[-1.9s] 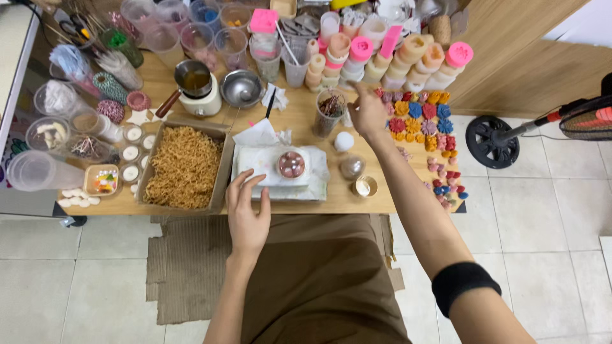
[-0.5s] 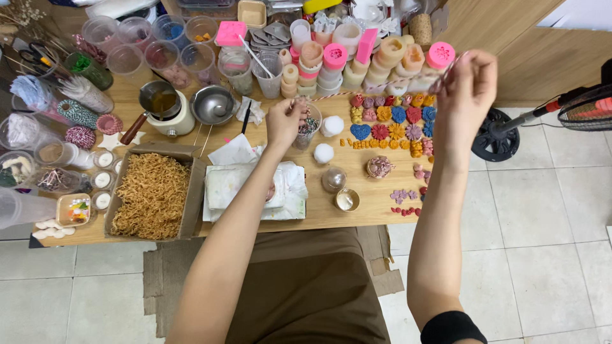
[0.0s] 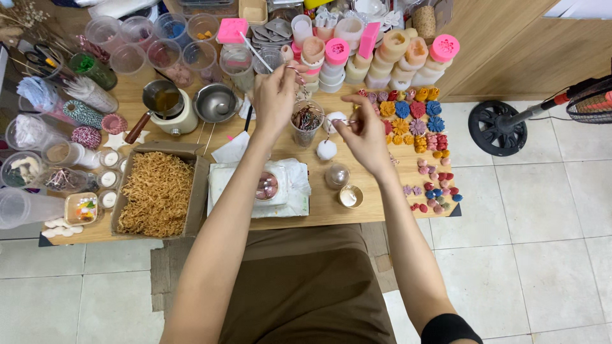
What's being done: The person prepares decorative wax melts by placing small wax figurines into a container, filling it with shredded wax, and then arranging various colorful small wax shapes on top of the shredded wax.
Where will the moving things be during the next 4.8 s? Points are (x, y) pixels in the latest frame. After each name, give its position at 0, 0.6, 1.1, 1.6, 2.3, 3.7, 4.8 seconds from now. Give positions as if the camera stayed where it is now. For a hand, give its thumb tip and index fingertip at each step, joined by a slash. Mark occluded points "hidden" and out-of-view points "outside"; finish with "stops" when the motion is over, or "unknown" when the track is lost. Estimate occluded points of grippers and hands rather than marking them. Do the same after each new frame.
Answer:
red and white twine: (311, 93) (289, 140) (306, 189) (270, 220) (323, 208) (371, 214) (372, 216)
left hand: (292, 68)/(303, 70) (280, 112)/(328, 115) (251, 170)/(254, 174) (261, 199)/(293, 205) (229, 228)/(246, 217) (295, 241)/(317, 234) (297, 264)/(310, 272)
right hand: (336, 122)/(345, 98) (314, 134)/(317, 96) (359, 156)/(356, 144) (311, 235)/(304, 226) (416, 188)/(415, 205) (446, 197)/(434, 229) (459, 134)/(454, 155)

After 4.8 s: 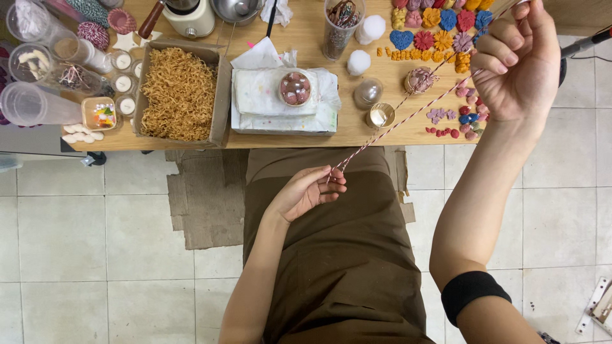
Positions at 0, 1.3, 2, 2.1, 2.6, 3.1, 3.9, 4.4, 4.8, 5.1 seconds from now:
red and white twine: (416, 113) (323, 148) (313, 129) (301, 131) (300, 128) (308, 124) (277, 108) (286, 138) (294, 148) (314, 148)
clear domed container with pink wax shapes: (295, 89) (295, 89) (295, 89) (295, 89) (295, 89) (295, 89) (292, 91) (294, 103) (306, 127) (311, 145)
left hand: (326, 168)/(338, 177) (241, 186)/(241, 177) (300, 182)/(298, 169) (291, 167)/(290, 167) (269, 90)/(264, 86) (273, 92)/(268, 89) (256, 88)/(244, 84) (278, 79)/(283, 72) (302, 123)/(307, 103) (307, 147)/(306, 119)
right hand: (540, 8)/(528, 34) (402, 68)/(412, 95) (297, 67)/(300, 68) (296, 85)/(297, 83) (296, 80)/(291, 77) (307, 76)/(305, 75) (297, 117)/(281, 66) (303, 126)/(280, 75) (317, 148)/(289, 95) (331, 154)/(308, 105)

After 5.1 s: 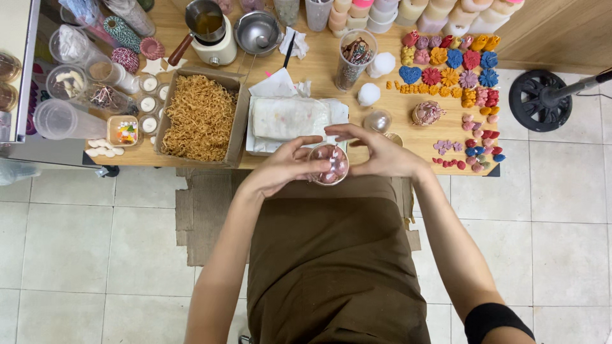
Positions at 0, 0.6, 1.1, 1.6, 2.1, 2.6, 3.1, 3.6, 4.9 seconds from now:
red and white twine: (331, 167) (329, 174) (317, 166) (309, 171) (307, 161) (306, 167) (303, 180) (312, 172) (314, 113)
clear domed container with pink wax shapes: (328, 164) (328, 156) (304, 139) (301, 132) (303, 143) (305, 161) (306, 168) (311, 167) (312, 111)
left hand: (325, 166)/(323, 140) (330, 159)/(333, 147) (304, 138)/(307, 131) (298, 132)/(304, 122) (301, 143)/(308, 136) (300, 160)/(306, 155) (304, 166)/(310, 164) (313, 166)/(316, 161) (300, 136)/(302, 129)
right hand: (347, 174)/(327, 128) (332, 173)/(328, 169) (335, 179)/(336, 171) (319, 215)/(319, 210) (309, 172)/(309, 156) (321, 164)/(313, 165) (327, 153)/(317, 160) (323, 157)/(323, 165) (322, 96)/(316, 106)

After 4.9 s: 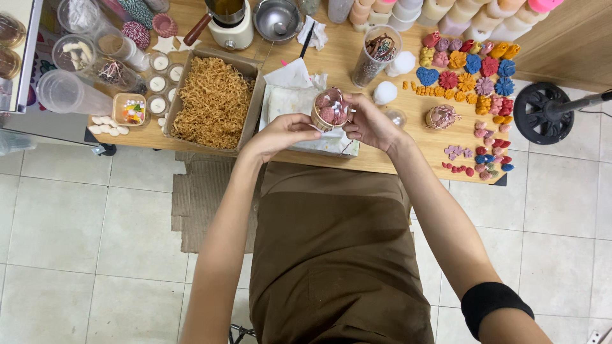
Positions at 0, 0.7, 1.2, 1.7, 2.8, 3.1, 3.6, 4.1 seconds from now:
red and white twine: (334, 113) (329, 122) (320, 121) (327, 117) (318, 117) (316, 117) (317, 115) (341, 118)
clear domed container with pink wax shapes: (331, 110) (326, 117) (321, 118) (322, 116) (329, 114) stops
left hand: (317, 135)/(319, 128) (305, 113)/(307, 112) (315, 111)/(312, 96) (318, 104)/(315, 94) (301, 116)/(300, 114) (301, 110)/(301, 109) (304, 105)/(303, 103) (329, 132)/(315, 95)
right hand: (346, 96)/(337, 106) (337, 111)/(335, 114) (324, 118)/(336, 112) (351, 114)/(348, 114) (328, 133)/(324, 99) (326, 136)/(320, 102) (325, 136)/(321, 100) (355, 120)/(351, 99)

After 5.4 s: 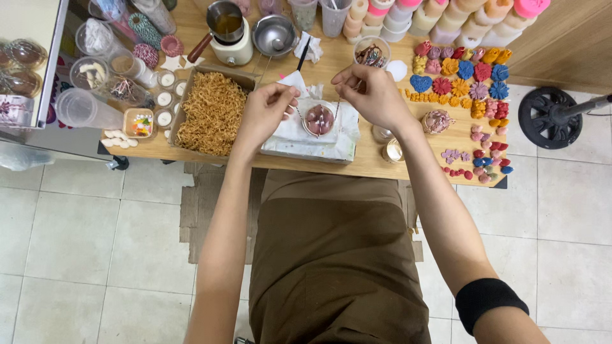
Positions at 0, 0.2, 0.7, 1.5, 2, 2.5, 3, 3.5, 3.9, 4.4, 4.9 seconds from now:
red and white twine: (323, 119) (320, 114) (315, 92) (319, 88) (314, 98) (317, 98) (316, 100) (315, 103) (312, 110) (313, 113) (314, 117)
left hand: (292, 93)/(296, 96) (282, 96)/(297, 93) (299, 85)/(298, 85) (317, 88)/(319, 86) (312, 83)/(306, 80) (312, 94)/(310, 89) (312, 96)/(310, 93) (279, 125)/(277, 123) (270, 135)/(266, 135) (266, 139)/(261, 141) (273, 147)/(269, 150)
right hand: (339, 88)/(338, 83) (337, 86)/(334, 83) (331, 80)/(330, 76) (329, 61)/(317, 40) (322, 94)/(325, 89) (318, 97)/(313, 93) (323, 94)/(319, 93) (358, 83)/(354, 85) (365, 82)/(361, 82) (365, 90)/(362, 93) (358, 105)/(356, 104)

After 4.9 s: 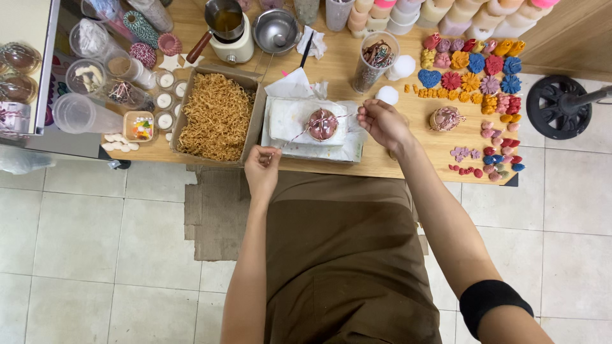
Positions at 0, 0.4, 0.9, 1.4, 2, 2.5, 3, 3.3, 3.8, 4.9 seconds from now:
left hand: (280, 151)/(276, 154) (299, 149)/(281, 132) (312, 139)/(307, 134) (319, 112)/(323, 112) (319, 110)/(312, 106) (330, 116)/(329, 109) (325, 113)/(327, 108) (325, 112)/(327, 107) (323, 112)/(320, 110) (323, 118)/(321, 115)
right hand: (367, 104)/(365, 104) (356, 115)/(355, 94) (345, 113)/(345, 108) (337, 105)/(333, 98) (336, 105)/(334, 100) (334, 107)/(331, 102) (332, 113)/(328, 107) (332, 109)/(331, 110) (334, 111)/(336, 110) (328, 110)/(322, 106)

